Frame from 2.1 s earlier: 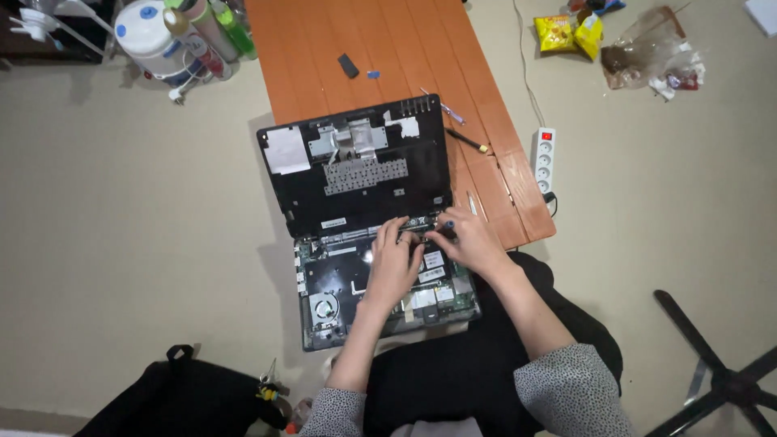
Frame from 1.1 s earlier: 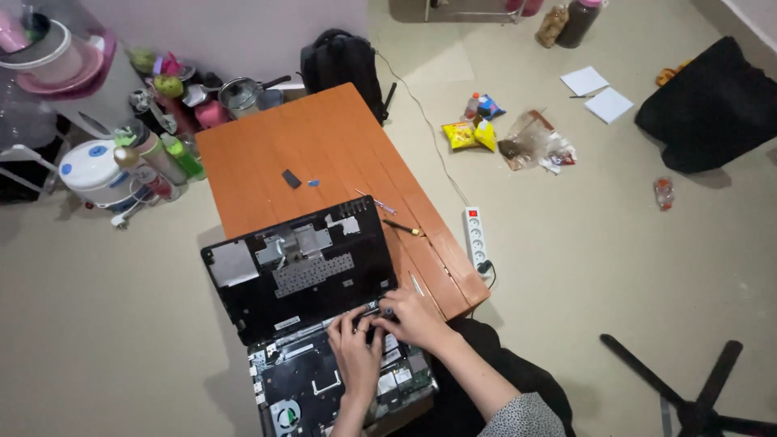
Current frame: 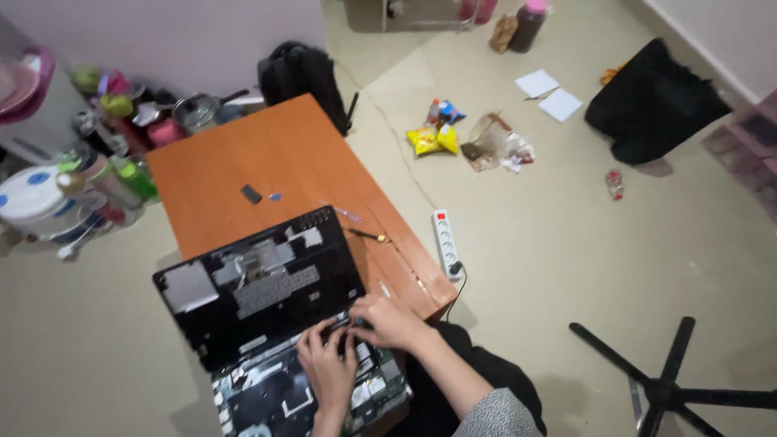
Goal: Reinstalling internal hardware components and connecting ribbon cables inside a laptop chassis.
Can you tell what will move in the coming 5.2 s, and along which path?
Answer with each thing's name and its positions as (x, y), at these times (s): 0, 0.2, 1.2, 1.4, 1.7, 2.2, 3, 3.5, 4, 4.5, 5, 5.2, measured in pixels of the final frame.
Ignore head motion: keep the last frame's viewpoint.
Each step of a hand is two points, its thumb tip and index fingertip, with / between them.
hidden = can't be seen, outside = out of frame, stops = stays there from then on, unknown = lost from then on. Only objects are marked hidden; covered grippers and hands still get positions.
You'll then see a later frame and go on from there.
right hand: (356, 330)/(358, 321) (357, 334)/(355, 321) (348, 331)/(348, 326) (348, 328)/(350, 320) (348, 328)/(350, 317) (361, 324)/(356, 323) (344, 329)/(353, 322) (350, 339)/(348, 334) (351, 338)/(357, 331) (357, 328)/(360, 331) (360, 326)/(362, 328) (356, 329)/(350, 326)

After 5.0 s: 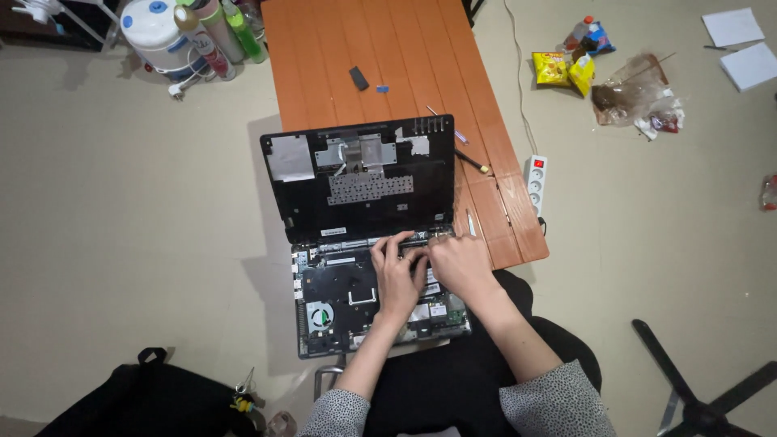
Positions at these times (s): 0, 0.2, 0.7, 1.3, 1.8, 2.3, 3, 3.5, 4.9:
black screwdriver with blue cap: (430, 246) (429, 246) (425, 247) (526, 197) (465, 238) (459, 238) (502, 223) (491, 218) (473, 219)
left hand: (428, 259)/(427, 256) (427, 258)/(427, 256) (427, 259)/(423, 255) (426, 256)/(422, 252) (407, 255)/(415, 241) (402, 255)/(412, 238) (404, 256)/(419, 261) (402, 258)/(420, 263) (404, 263)/(426, 263)
right hand: (441, 251)/(440, 253) (438, 252)/(432, 247) (426, 255)/(433, 254) (513, 194)/(506, 202) (456, 246)/(465, 249) (454, 249)/(462, 253) (500, 230)/(504, 216) (493, 236)/(496, 204) (466, 255)/(465, 244)

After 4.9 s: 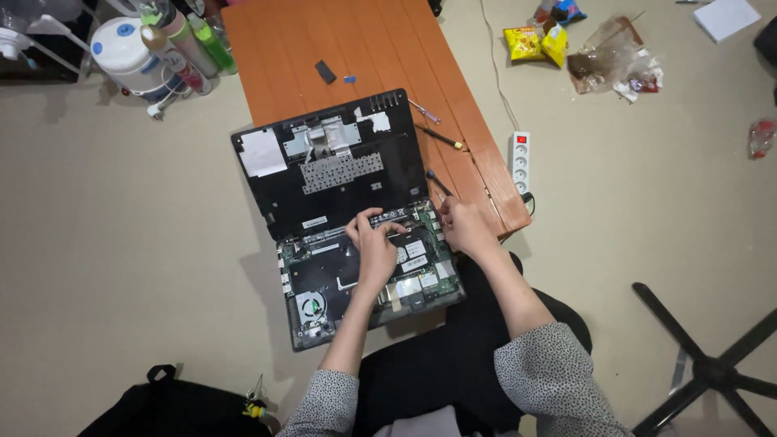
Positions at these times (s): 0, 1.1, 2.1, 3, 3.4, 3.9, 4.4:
clear purple screwdriver: hidden (455, 187) (470, 174) (500, 175) (495, 183) (494, 186) (544, 161)
right hand: (446, 226)/(444, 216) (464, 199)/(465, 195) (484, 173)/(481, 171) (513, 168)/(513, 166) (495, 180)/(497, 179) (498, 178)/(495, 181) (557, 162)/(549, 159)

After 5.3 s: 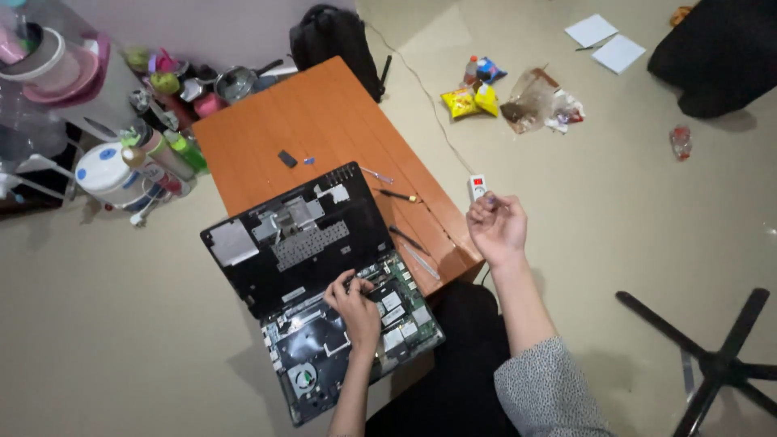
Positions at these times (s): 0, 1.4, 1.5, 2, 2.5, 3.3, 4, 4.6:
black screwdriver with blue cap: (408, 240) (408, 240) (408, 240) (408, 240) (402, 250) (365, 272) stops
clear purple screwdriver: (489, 202) hidden hidden (412, 235) stops
left hand: (359, 296)/(370, 291) (356, 304)/(362, 290) (359, 301)/(363, 288) (361, 297)/(367, 292) (359, 295)/(368, 284) (372, 285)/(359, 253) (374, 283)/(354, 255) (388, 288)/(357, 260)
right hand: (501, 195)/(496, 194) (414, 253)/(421, 248) (415, 250)/(420, 243) (416, 250)/(423, 246) (412, 257)/(420, 253) (396, 271)/(387, 267) (394, 277)/(391, 277) (391, 288)/(388, 287)

